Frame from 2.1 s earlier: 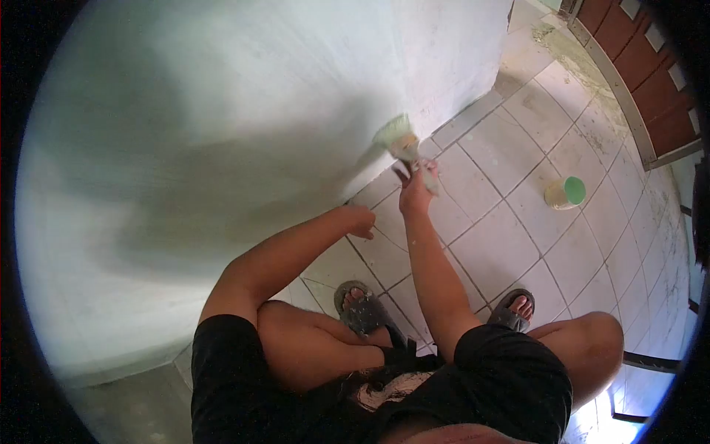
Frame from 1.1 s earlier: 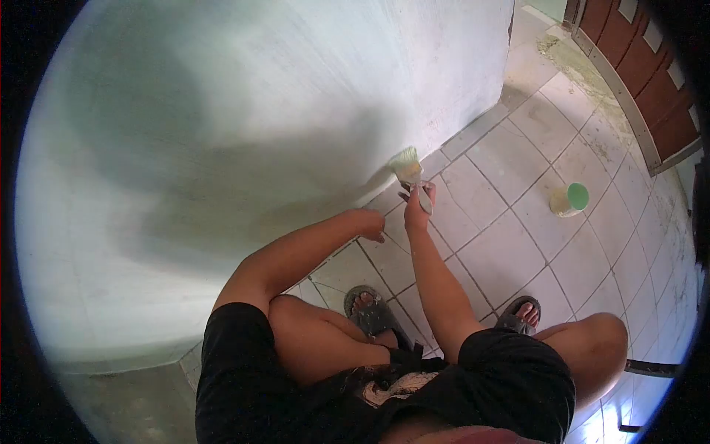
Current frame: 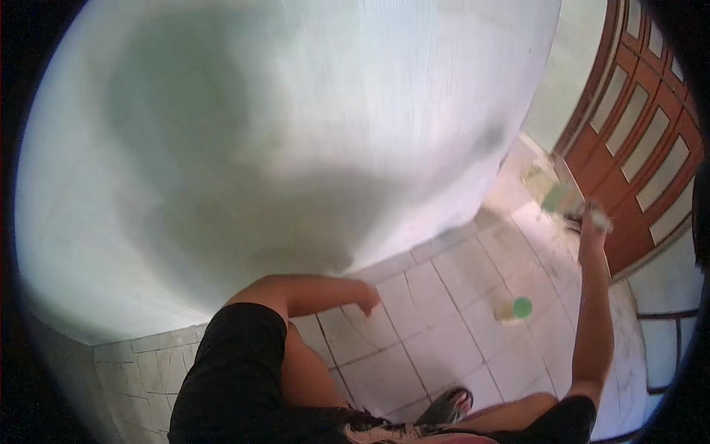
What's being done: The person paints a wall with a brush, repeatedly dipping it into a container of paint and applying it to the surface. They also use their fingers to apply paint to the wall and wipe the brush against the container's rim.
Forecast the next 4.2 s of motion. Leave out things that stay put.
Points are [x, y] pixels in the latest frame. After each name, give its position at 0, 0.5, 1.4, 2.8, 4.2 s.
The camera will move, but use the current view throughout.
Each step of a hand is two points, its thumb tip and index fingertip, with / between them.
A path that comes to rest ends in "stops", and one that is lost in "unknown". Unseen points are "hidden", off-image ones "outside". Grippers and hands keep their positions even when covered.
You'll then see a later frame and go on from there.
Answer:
wide paintbrush: [572, 206] [561, 229] [547, 225] [566, 220] [526, 289]
left hand: [366, 316]/[367, 305] [383, 331]/[374, 318] [532, 331]/[526, 324] [511, 337]/[506, 325] [515, 314]/[506, 281]
right hand: [583, 203]/[581, 201] [568, 226]/[565, 224] [559, 222]/[551, 224] [568, 225]/[566, 222] [532, 293]/[525, 286]

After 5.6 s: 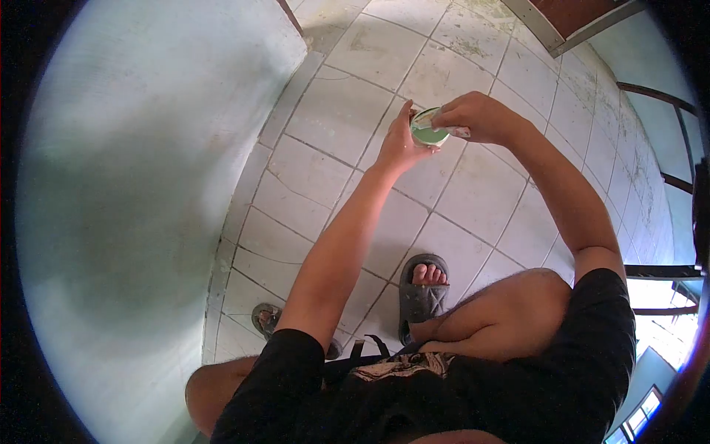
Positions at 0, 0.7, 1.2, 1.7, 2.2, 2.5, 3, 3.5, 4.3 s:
wide paintbrush: [438, 123] [441, 123] [439, 123] [445, 124] [474, 119] [482, 110] [477, 109] [473, 85] hidden
left hand: [436, 151]/[408, 102] [433, 160]/[409, 102] [435, 160]/[410, 98] [431, 163]/[410, 100] [413, 159]/[393, 101] [363, 160]/[357, 119] [270, 241]/[271, 207] [269, 261]/[262, 234] [96, 368]/[94, 323]
right hand: [456, 132]/[439, 126] [460, 136]/[444, 131] [459, 136]/[443, 131] [468, 142]/[451, 136] [488, 129]/[482, 122] [500, 114]/[495, 102] [497, 111]/[493, 99] [496, 85]/[487, 83] unknown

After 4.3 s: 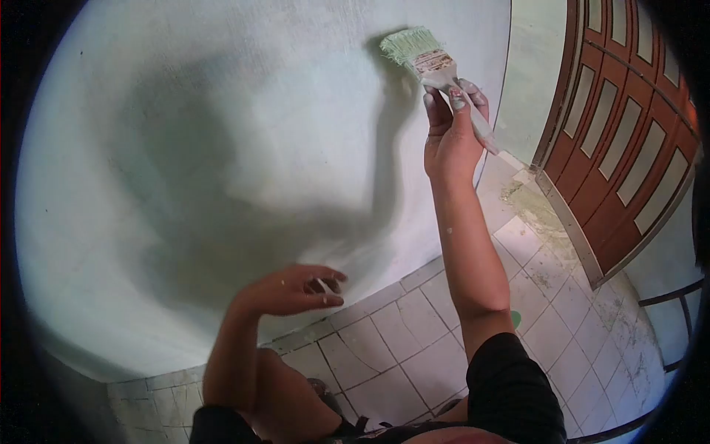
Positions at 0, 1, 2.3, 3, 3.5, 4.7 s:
wide paintbrush: [437, 73] [415, 125] [462, 144] [423, 185] [411, 273] [407, 290]
left hand: [341, 300]/[342, 282] [339, 311]/[337, 294] [358, 325]/[357, 306] [358, 316]/[358, 299] [362, 307]/[367, 282] [357, 311]/[358, 295]
right hand: [457, 94]/[462, 88] [424, 136]/[432, 146] [448, 123]/[451, 127] [433, 191]/[433, 188] [412, 275]/[413, 276] [409, 293]/[411, 293]

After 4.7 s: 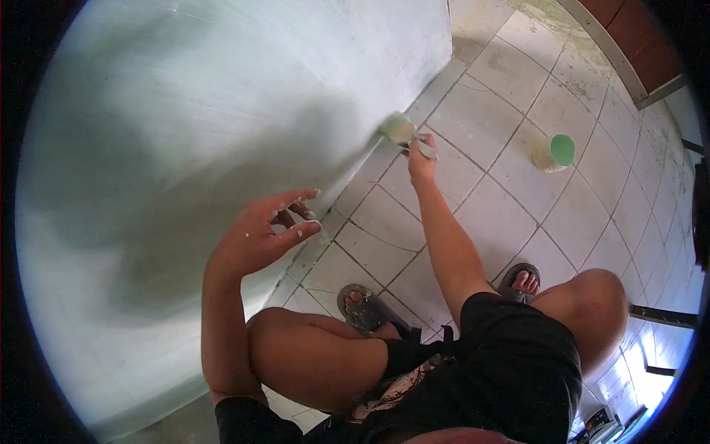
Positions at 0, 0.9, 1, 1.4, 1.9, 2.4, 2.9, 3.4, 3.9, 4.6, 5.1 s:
wide paintbrush: [407, 135] [376, 65] [378, 94] [353, 63] [369, 86] hidden hidden outside [329, 22] [368, 91] [407, 124]
left hand: [315, 229]/[312, 196] [312, 259]/[317, 214] [311, 259]/[316, 216] [311, 276]/[308, 232] [313, 259]/[311, 217] [317, 234]/[315, 194] [200, 205]/[169, 154] [189, 196]/[143, 146] [216, 181]/[183, 139] [250, 188]/[248, 148] [276, 197]/[272, 160]
right hand: [413, 139]/[415, 138] [388, 86]/[395, 83] [388, 109]/[399, 101] [358, 53]/[362, 57] [378, 83]/[385, 76] unknown

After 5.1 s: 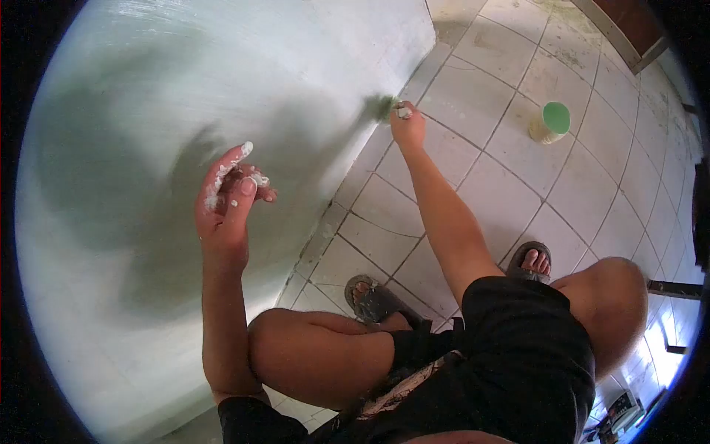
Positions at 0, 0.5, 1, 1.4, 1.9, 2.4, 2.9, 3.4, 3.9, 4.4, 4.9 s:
wide paintbrush: [395, 109] [363, 82] [395, 120] [298, 29] [305, 63] [358, 100] hidden outside [285, 5] hidden hidden
left hand: [248, 180]/[245, 147] [248, 188]/[251, 151] [260, 191]/[253, 151] [253, 195]/[249, 151] [242, 219]/[239, 174] [238, 215]/[232, 172] [259, 203]/[261, 159] [260, 246]/[257, 191] [267, 226]/[262, 177] [272, 210]/[267, 166] [281, 211]/[279, 166]
right hand: [396, 110]/[398, 106] [363, 78]/[361, 78] [398, 120]/[396, 116] [324, 40]/[321, 34] [311, 47]/[310, 52] [364, 91]/[368, 84] unknown

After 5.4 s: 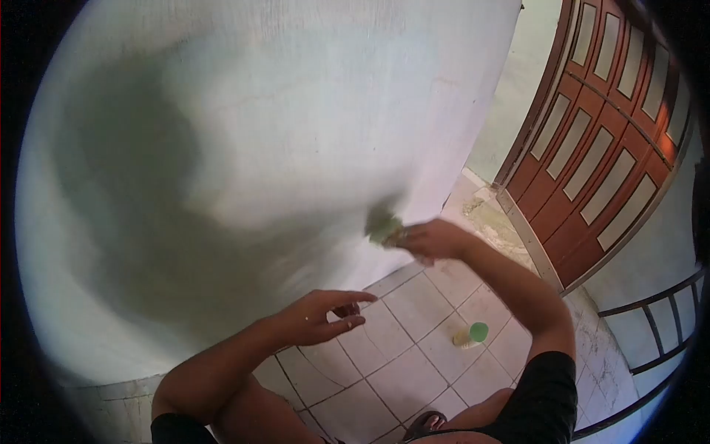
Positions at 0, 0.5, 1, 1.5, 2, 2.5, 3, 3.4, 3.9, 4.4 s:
wide paintbrush: [397, 235] [427, 101] [471, 75] [378, 270] [373, 277] [376, 292] [375, 278] [399, 207] [378, 248] [442, 80]
left hand: [362, 323]/[373, 299] [356, 318]/[370, 292] [365, 325]/[381, 299] [359, 354]/[374, 325] [346, 334]/[355, 310] [343, 335]/[350, 311] [343, 340]/[348, 318] [348, 321]/[355, 303] [361, 333]/[372, 311] [357, 332]/[369, 314]
right hand: [410, 240]/[391, 234] [454, 150]/[441, 118] [499, 85]/[497, 73] [385, 276]/[388, 271] [378, 285]/[380, 281] [378, 291]/[379, 290] [374, 278]/[374, 277] [407, 219]/[410, 214] [384, 246]/[383, 248] [469, 88]/[466, 85]

